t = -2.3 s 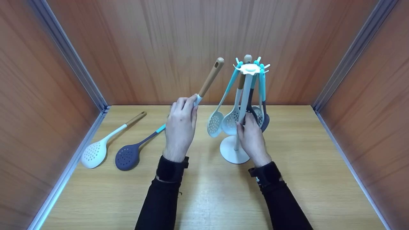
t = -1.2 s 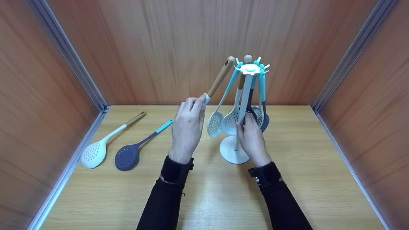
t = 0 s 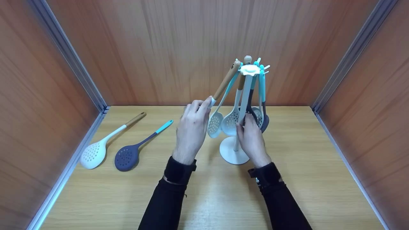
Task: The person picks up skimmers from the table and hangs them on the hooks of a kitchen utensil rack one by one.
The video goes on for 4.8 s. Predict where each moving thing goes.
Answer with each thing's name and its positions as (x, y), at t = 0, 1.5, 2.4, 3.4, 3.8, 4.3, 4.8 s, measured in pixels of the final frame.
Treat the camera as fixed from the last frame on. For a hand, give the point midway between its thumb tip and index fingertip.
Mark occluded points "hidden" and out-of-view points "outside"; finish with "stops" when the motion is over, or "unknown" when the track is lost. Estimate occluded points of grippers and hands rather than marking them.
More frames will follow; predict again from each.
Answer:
white ladle with wooden handle: (210, 105) (218, 108) (221, 110) stops
left hand: (208, 104) (214, 109) (215, 113) (206, 114) (200, 115) (190, 117) (181, 117)

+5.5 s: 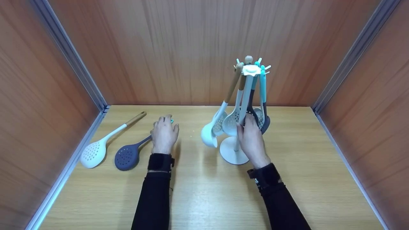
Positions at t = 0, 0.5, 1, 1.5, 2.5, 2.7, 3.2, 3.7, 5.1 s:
dark gray skimmer with turquoise handle: (145, 141) (145, 141) (145, 141) (145, 141) (145, 140) (145, 140) (145, 140) (147, 140) (150, 128)
left hand: (171, 120) (164, 123) (156, 127) (150, 129) (148, 136) (149, 136) (150, 136) (153, 135) (152, 123)

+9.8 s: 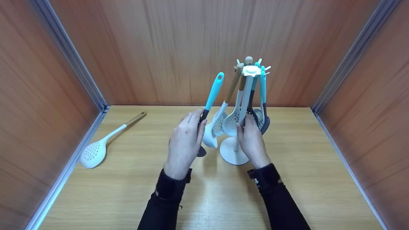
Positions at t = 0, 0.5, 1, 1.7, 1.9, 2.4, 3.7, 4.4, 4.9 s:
dark gray skimmer with turquoise handle: (201, 119) (211, 119) (217, 119) (221, 116) (221, 116) (221, 116) stops
left hand: (202, 117) (211, 118) (216, 117) (220, 114) stops

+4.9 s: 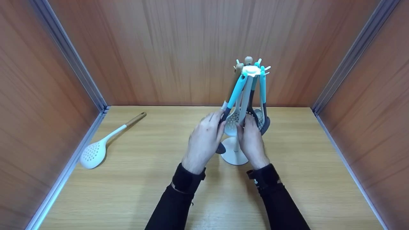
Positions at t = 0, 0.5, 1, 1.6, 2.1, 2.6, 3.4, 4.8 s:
left hand: (222, 117) (219, 119) (215, 121) (209, 123) (197, 123) (184, 123) (172, 126) (147, 127)
right hand: (237, 119) (237, 120) (236, 120) (238, 123) (239, 128) (236, 136) (226, 152) (217, 173)

